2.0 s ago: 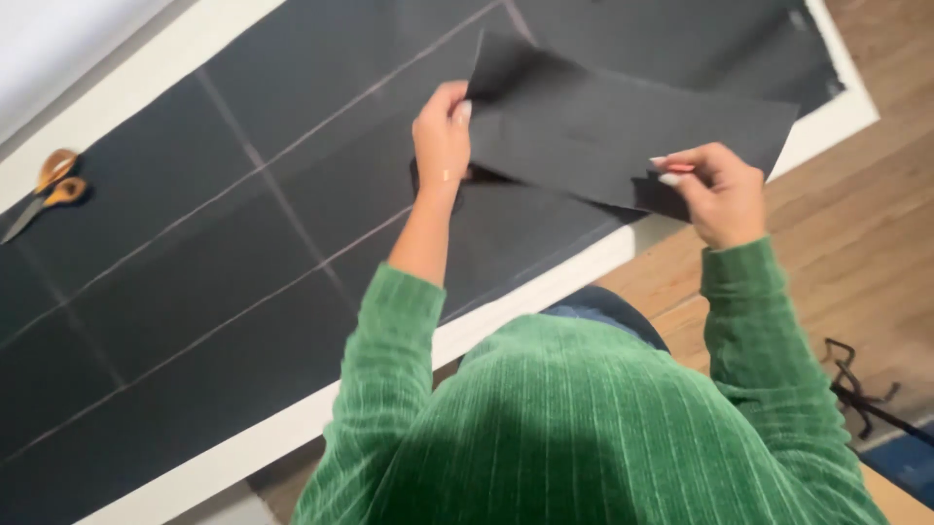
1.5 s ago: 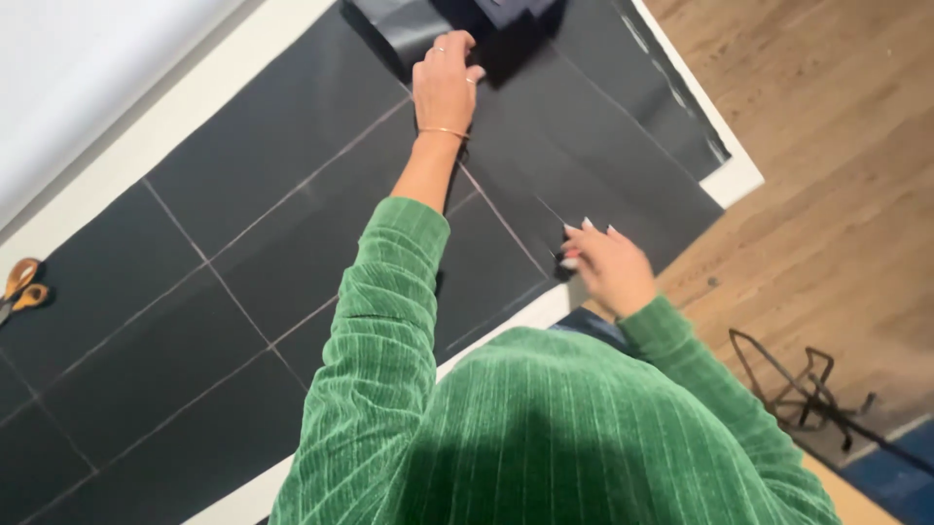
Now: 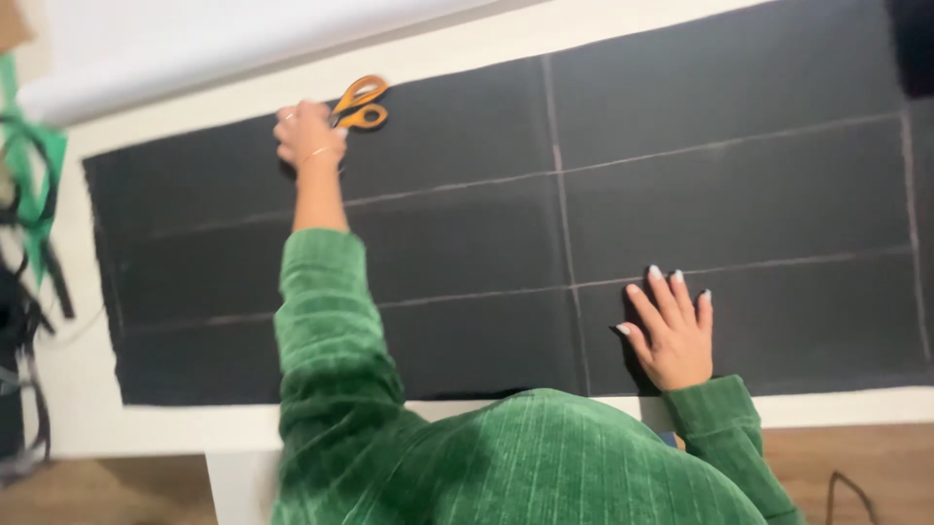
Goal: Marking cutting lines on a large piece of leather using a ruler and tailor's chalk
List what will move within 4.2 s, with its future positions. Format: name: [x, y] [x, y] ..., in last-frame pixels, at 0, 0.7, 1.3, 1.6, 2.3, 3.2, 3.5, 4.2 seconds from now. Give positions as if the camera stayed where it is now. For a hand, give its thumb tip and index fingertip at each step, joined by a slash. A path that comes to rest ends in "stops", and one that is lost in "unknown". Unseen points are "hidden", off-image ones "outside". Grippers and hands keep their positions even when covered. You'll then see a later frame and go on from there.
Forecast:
orange-handled scissors: [333, 117] [765, 222] outside stops
left hand: [346, 132]/[327, 114] [738, 223]/[759, 211] outside outside outside outside outside outside
right hand: [623, 326]/[631, 289] [756, 341]/[789, 310] [836, 437]/[862, 403] outside [861, 209]/[844, 211] outside outside outside

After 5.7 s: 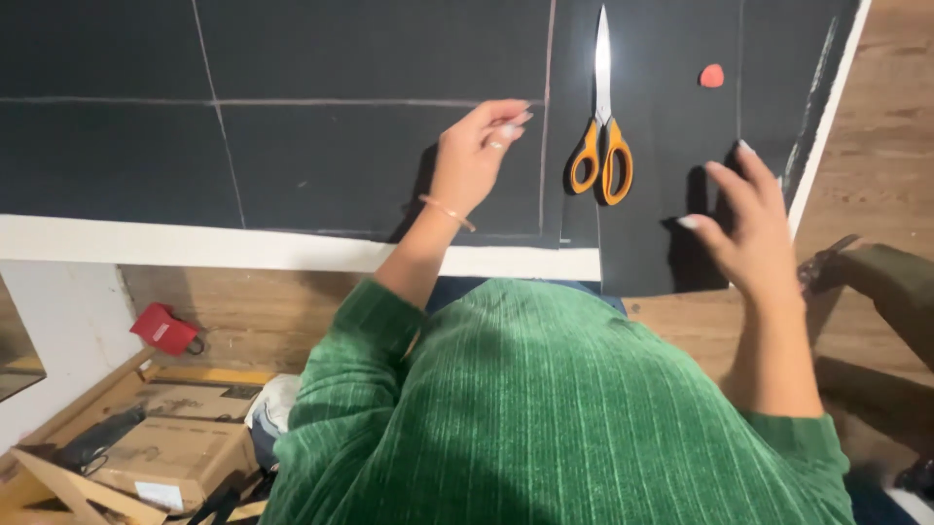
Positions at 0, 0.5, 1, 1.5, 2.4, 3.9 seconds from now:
orange-handled scissors: [603, 117] [593, 119] [479, 91] [499, 82] [486, 101] [486, 101]
small black rectangular leather piece: [671, 146] [665, 163] [669, 149] [645, 118] [638, 134] [640, 150]
left hand: [506, 132]/[525, 109] [605, 204]/[619, 159] [488, 176]/[484, 122] [499, 149]/[514, 118] [381, 188]/[389, 164] [563, 180]/[598, 137]
right hand: [688, 218]/[713, 167] [653, 230]/[686, 168] [668, 210]/[746, 165] [682, 136]/[722, 98] [683, 123]/[710, 83] [713, 151]/[740, 141]

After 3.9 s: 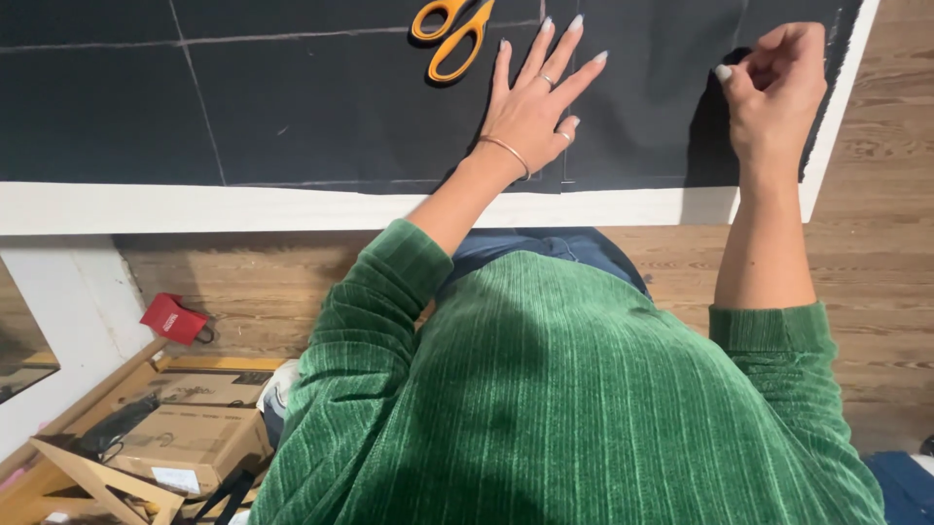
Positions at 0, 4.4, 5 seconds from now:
small black rectangular leather piece: [649, 80] outside outside
left hand: [565, 116]/[602, 60] outside [238, 70]/[175, 34]
right hand: [732, 68]/[764, 50] [600, 93]/[622, 32] [594, 99]/[623, 27]

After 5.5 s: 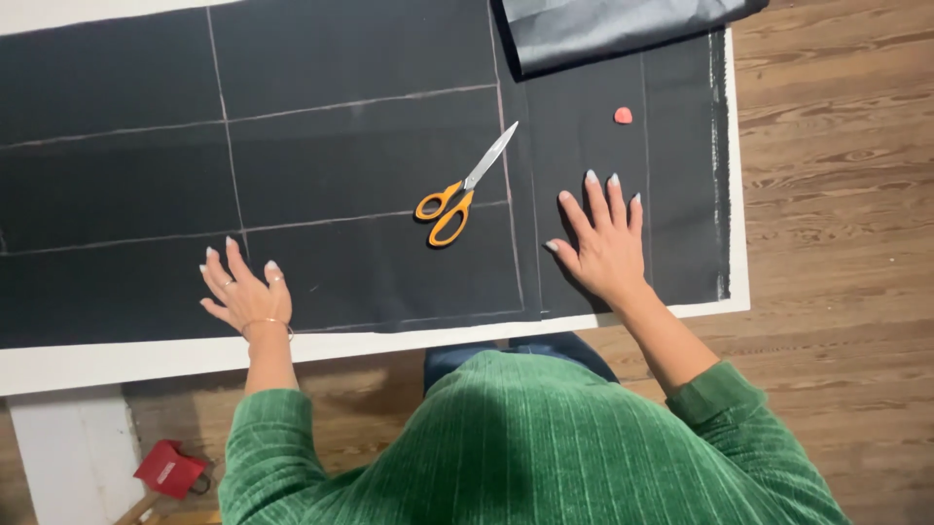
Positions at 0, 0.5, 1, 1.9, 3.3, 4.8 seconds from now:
small black rectangular leather piece: [590, 182] [586, 169] [571, 183] [568, 177] [553, 187] [543, 191]
large black chalk-marked leather sheet: [233, 175] [228, 165] [237, 173] [245, 162] [248, 160] [291, 155]
left hand: [273, 267]/[231, 242] [244, 292]/[193, 281] [120, 318]/[137, 319] [154, 319]/[157, 326] [139, 310]/[149, 327] [162, 308]/[171, 318]
right hand: [550, 243]/[562, 195] [547, 242]/[559, 194] [539, 244]/[554, 195] [542, 243]/[553, 194] [539, 240]/[553, 196] [441, 215]/[443, 204]

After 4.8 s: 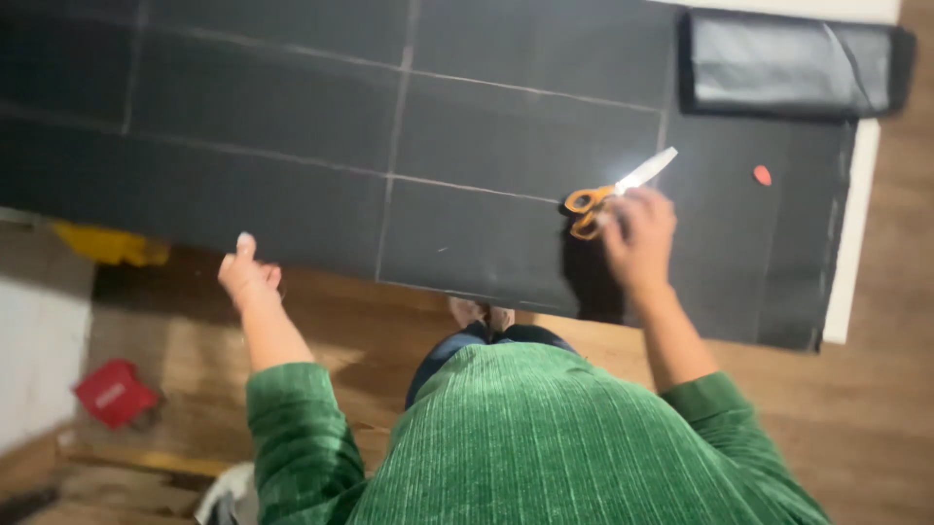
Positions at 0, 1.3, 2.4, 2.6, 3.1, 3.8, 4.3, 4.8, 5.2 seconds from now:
large black chalk-marked leather sheet: [397, 128] [274, 109] [387, 135] stops
green transparent ruler: hidden hidden outside outside outside outside [190, 240] [318, 176] [366, 157]
left hand: [246, 237]/[248, 249] outside outside outside outside outside [89, 66]/[101, 64] [191, 11]/[220, 20] [232, 79]/[238, 66]
right hand: [602, 217]/[609, 207] [6, 185]/outside outside outside outside [84, 294]/[101, 281] [273, 407]/[270, 389] [428, 313]/[417, 306] [506, 242]/[490, 241]

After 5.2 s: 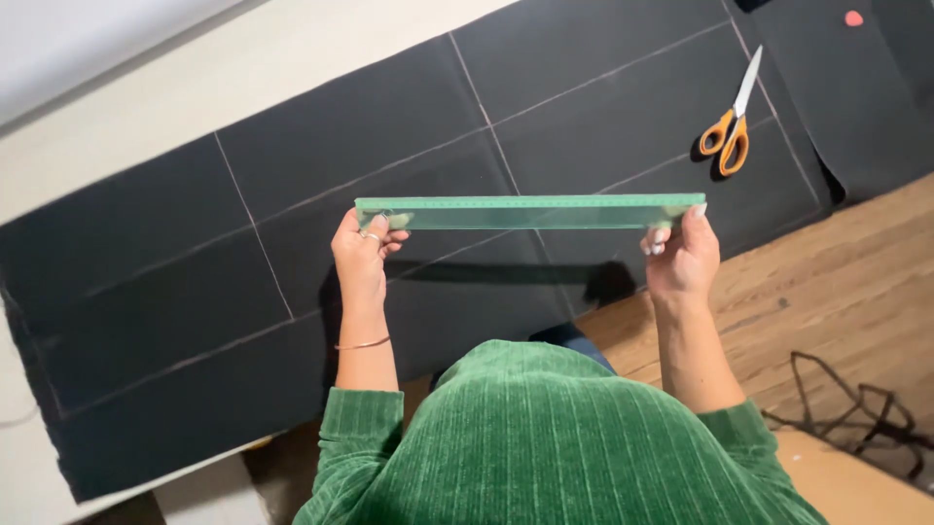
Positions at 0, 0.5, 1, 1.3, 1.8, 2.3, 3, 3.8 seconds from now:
orange-handled scissors: [737, 111] [737, 111] [737, 111] [737, 111] [737, 111] [737, 111] [737, 111] [761, 110]
green transparent ruler: [528, 211] [586, 184] [579, 219] [560, 229] [541, 235] [535, 231] [537, 232] [671, 201]
left hand: [383, 218]/[378, 205] [433, 225]/[434, 213] [480, 169]/[469, 150] [498, 169]/[485, 136] [492, 158]/[483, 126] [491, 158]/[482, 124] [492, 159]/[483, 124] [645, 131]/[624, 70]
right hand: [701, 206]/[679, 214] [749, 138]/[735, 148] [688, 291]/[674, 258] [626, 335]/[620, 294] [573, 353]/[587, 307] [563, 356]/[579, 308] [563, 355]/[579, 309] [699, 187]/[714, 156]

